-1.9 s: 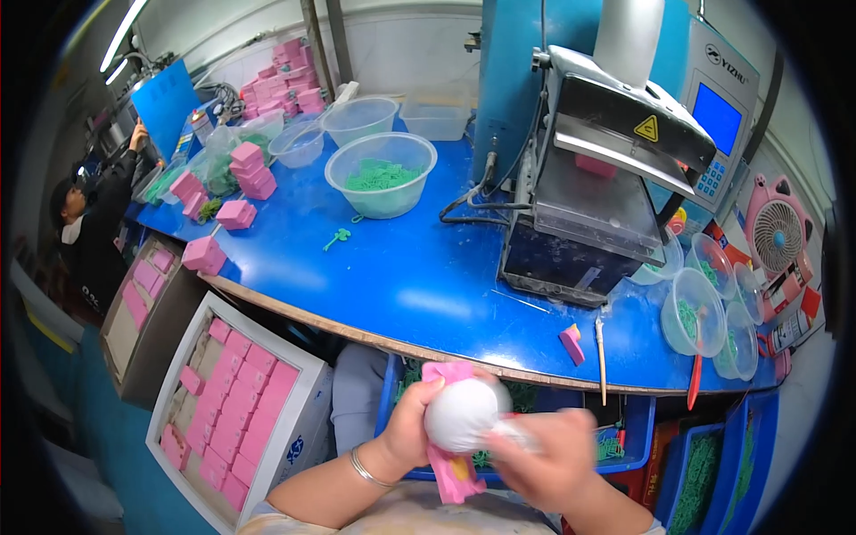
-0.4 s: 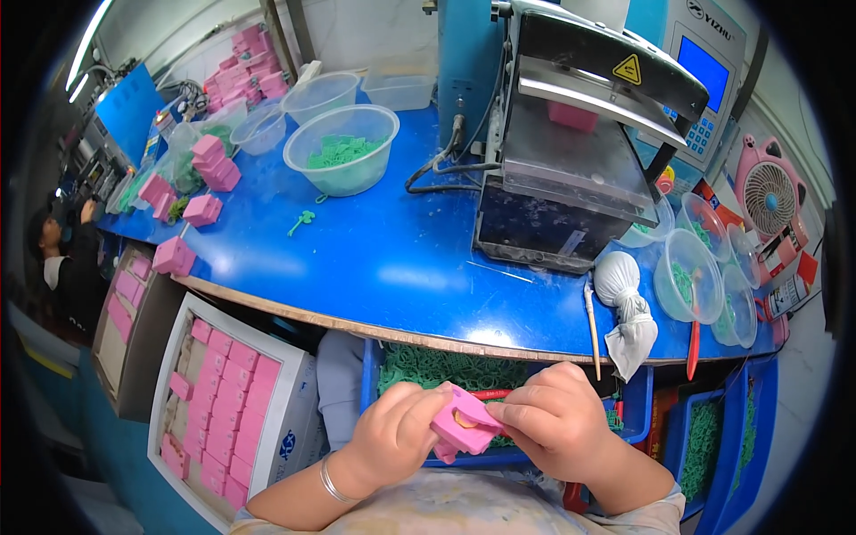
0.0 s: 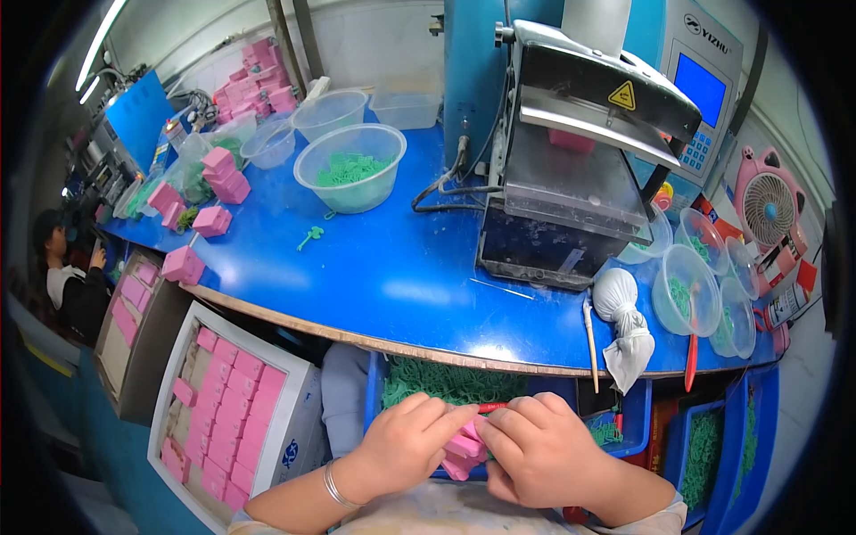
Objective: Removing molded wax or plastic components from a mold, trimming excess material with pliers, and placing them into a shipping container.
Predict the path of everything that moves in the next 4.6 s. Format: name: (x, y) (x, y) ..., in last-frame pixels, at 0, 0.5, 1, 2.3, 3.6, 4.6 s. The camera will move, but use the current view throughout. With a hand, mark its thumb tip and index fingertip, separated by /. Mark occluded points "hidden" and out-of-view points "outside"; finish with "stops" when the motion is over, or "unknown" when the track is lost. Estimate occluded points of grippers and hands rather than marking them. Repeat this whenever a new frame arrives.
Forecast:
pink rubber mold: (464, 448) (475, 453) (463, 447) (465, 413) (402, 307) hidden
pink rubber mold: (571, 140) (571, 140) (571, 140) (571, 140) hidden (398, 304)
clear acrylic plate: (572, 190) (572, 190) (572, 190) (572, 190) (580, 189) (441, 426)
left hand: (447, 438)/(471, 412) (482, 464)/(475, 444) (459, 428)/(453, 417) (454, 419)/(464, 375) (409, 352)/(401, 280) (419, 354)/(393, 290)
right hand: (489, 464)/(488, 434) (471, 403)/(469, 419) (458, 449)/(450, 419) (481, 435)/(497, 408) (637, 206)/(582, 222) (489, 456)/(476, 441)

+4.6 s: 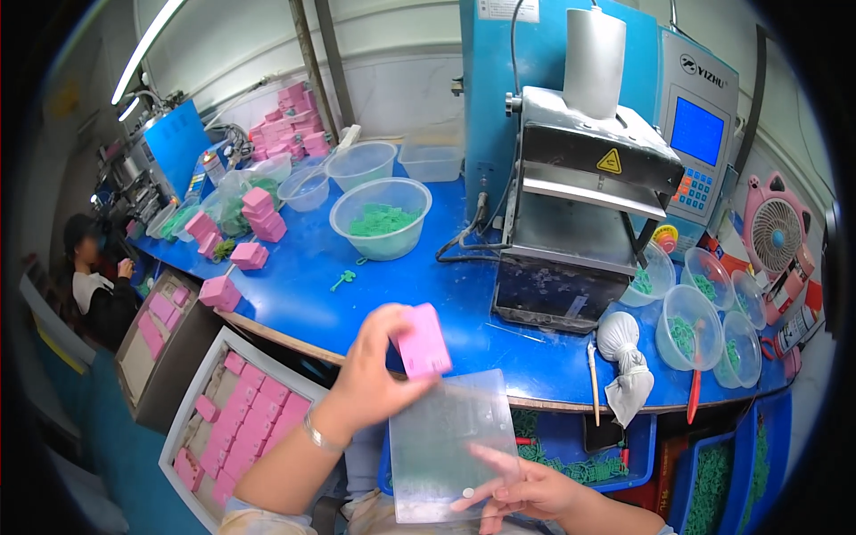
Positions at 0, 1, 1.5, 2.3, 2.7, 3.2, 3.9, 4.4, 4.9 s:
pink rubber mold: hidden (532, 365) (592, 227) hidden hidden hidden hidden hidden hidden
pink rubber mold: (421, 341) (415, 334) (413, 333) (409, 333) (415, 336) (384, 361) (218, 383) (230, 376) (230, 376)
pink rubber mold: (207, 408) (207, 408) (207, 408) (207, 408) (207, 408) (207, 408) (208, 411) (208, 412) (276, 391)
clear acrylic plate: (452, 448) (514, 438) (575, 283) (563, 251) (567, 247) (572, 238) stops
left hand: (437, 386)/(417, 329) (441, 381)/(403, 327) (431, 352)/(403, 298) (417, 352)/(392, 299) (419, 356)/(381, 293) (415, 385)/(363, 329) (234, 390)/(221, 384) (214, 404)/(210, 414) (266, 383)/(283, 373)
right hand: (494, 479)/(484, 466) (565, 497)/(528, 442) (640, 323)/(593, 284) (612, 248)/(593, 299) (609, 246)/(597, 298) (514, 373)/(527, 395) (528, 373)/(539, 391) (525, 375)/(534, 393) (510, 387)/(524, 400)

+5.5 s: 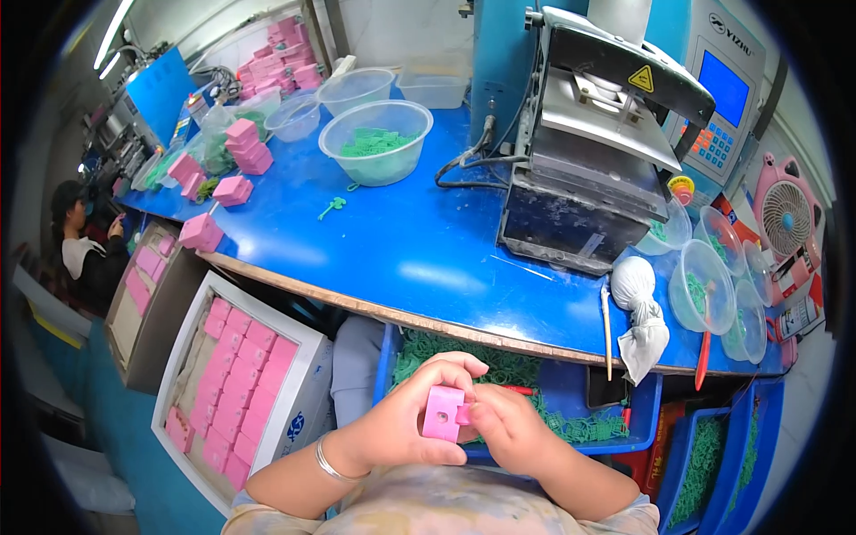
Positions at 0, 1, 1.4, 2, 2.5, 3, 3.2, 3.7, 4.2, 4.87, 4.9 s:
pink rubber mold: (444, 413) (445, 401) (462, 427) (411, 399) (426, 416) (433, 411) (445, 412) (444, 407) (444, 413) (444, 391) (447, 389)
small pink mold insert: (464, 415) (583, 316) stops
green wax ring casting: hidden hidden hidden (404, 376) (445, 430) (455, 399) (457, 405) hidden hidden hidden hidden
left hand: (472, 462)/(471, 395) (441, 428)/(423, 386) (473, 451)/(473, 388) (349, 333)/(431, 383) (397, 346)/(457, 374) (406, 347)/(458, 378) (438, 371)/(454, 379) (453, 389)/(458, 376) (425, 375)/(456, 379) (453, 426)/(439, 371) (458, 430)/(442, 370)
right hand: (461, 413)/(464, 414) (560, 353)/(531, 376) (459, 434)/(466, 414) (455, 481)/(434, 448) (457, 439)/(454, 420) (484, 396)/(487, 384) (461, 403)/(467, 393) (466, 419)/(477, 392) (468, 421)/(461, 401) (493, 431)/(481, 403) (494, 431)/(483, 402)

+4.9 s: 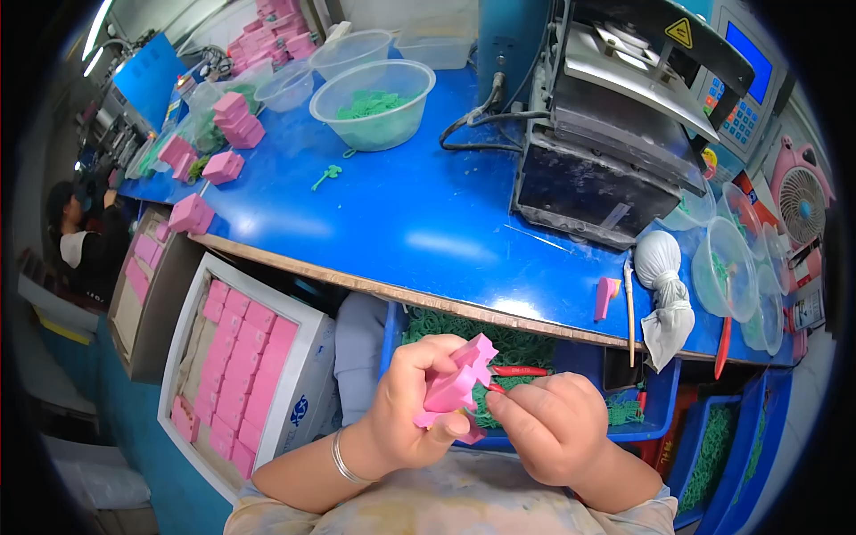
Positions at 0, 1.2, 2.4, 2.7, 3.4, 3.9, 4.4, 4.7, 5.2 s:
pink rubber mold: (456, 384) (451, 245) stops
green wax ring casting: hidden (488, 373) (503, 415) (505, 415) stops
left hand: (468, 431)/(450, 359) (494, 386)/(504, 380) (476, 419)/(494, 398) (480, 425)/(496, 407) (491, 427)/(502, 413) (487, 425)/(499, 410) unknown
right hand: (507, 425)/(496, 395) (503, 401)/(492, 394) (509, 415)/(513, 400) (510, 413)/(511, 399) (500, 415)/(504, 405) (507, 413)/(513, 403) (512, 412)/(516, 399) stops

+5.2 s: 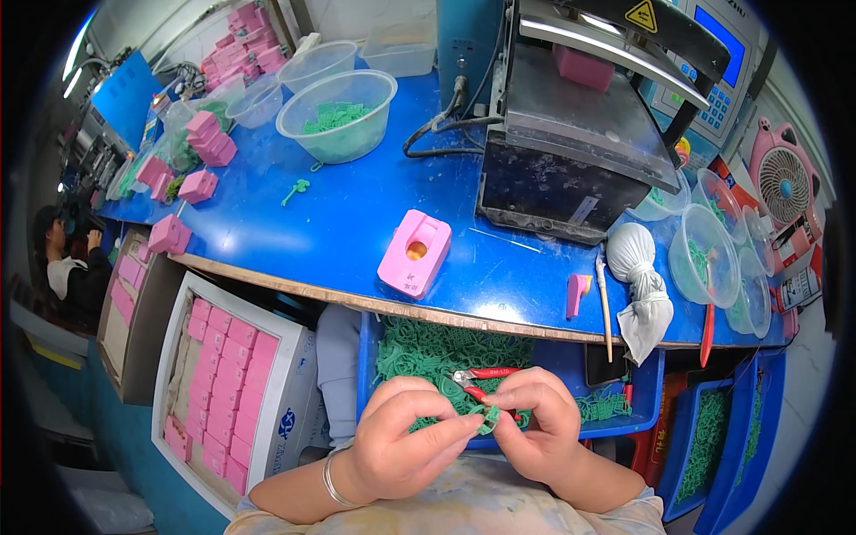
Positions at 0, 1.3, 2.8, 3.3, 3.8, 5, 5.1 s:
pink rubber mold: (415, 253) (415, 253) (418, 411) (447, 421) (423, 403) (435, 400) (440, 405)
white cloth powder pouch: (639, 284) (639, 284) (639, 284) (639, 284) (639, 284) (665, 294) (653, 286)
green wax ring casting: (487, 417) (484, 397) hidden hidden hidden hidden hidden
left hand: (461, 432)/(477, 417) (466, 395)/(431, 352) (378, 361)/(447, 375) (445, 406)/(458, 364) (433, 402)/(451, 379) (402, 380)/(465, 355) (422, 399)/(464, 358)
right hand: (491, 412)/(491, 398) (491, 403)/(496, 394) (463, 408)/(470, 397) (447, 432)/(452, 410) (562, 345)/(599, 319) (649, 312)/(666, 302) (649, 303)/(673, 288)

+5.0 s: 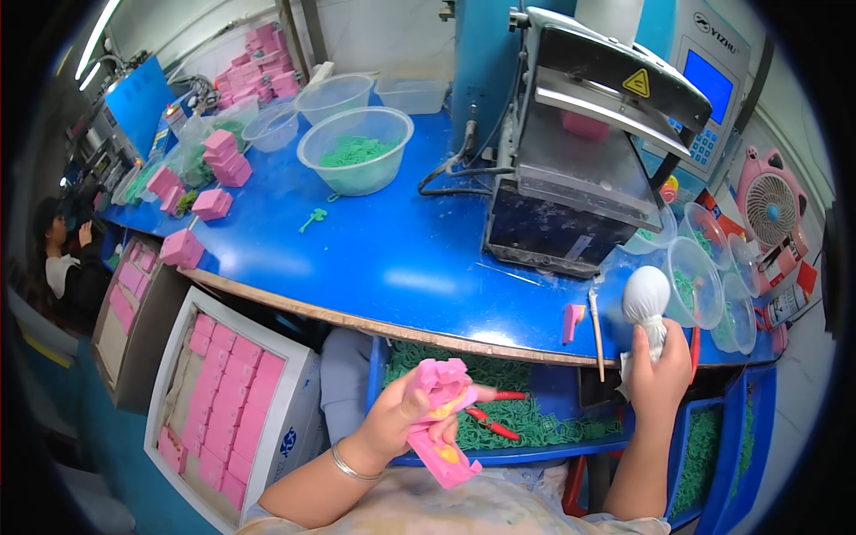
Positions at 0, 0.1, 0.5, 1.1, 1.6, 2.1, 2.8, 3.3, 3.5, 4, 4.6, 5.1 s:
pink rubber mold: (441, 417) (449, 422) (457, 416) (475, 429) (465, 423) (459, 436) (480, 451) (484, 426) (473, 432) (460, 434) (472, 429) (465, 427)
small pink mold insert: (572, 322) (572, 322) (564, 339) (518, 404) (515, 401) (474, 429) hidden hidden hidden hidden hidden hidden
left hand: (414, 398)/(467, 377) (431, 416)/(466, 380) (468, 438)/(468, 407) (476, 430)/(475, 398) (437, 420)/(446, 398) (440, 430)/(473, 403) (483, 452)/(479, 428) (467, 430)/(465, 413) (462, 417)/(456, 399) (452, 407)/(454, 395) (461, 429)/(464, 395) (462, 424)/(478, 389)
right hand: (635, 335)/(651, 325) (635, 327)/(657, 312) (565, 352)/(566, 333) (480, 415)/(483, 391) (521, 403)/(516, 382) (470, 454)/(485, 419) (472, 401)/(494, 406) (473, 428)/(479, 403) (460, 442)/(450, 417) (450, 449)/(461, 438) (476, 424)/(484, 397) (471, 424)/(476, 400)

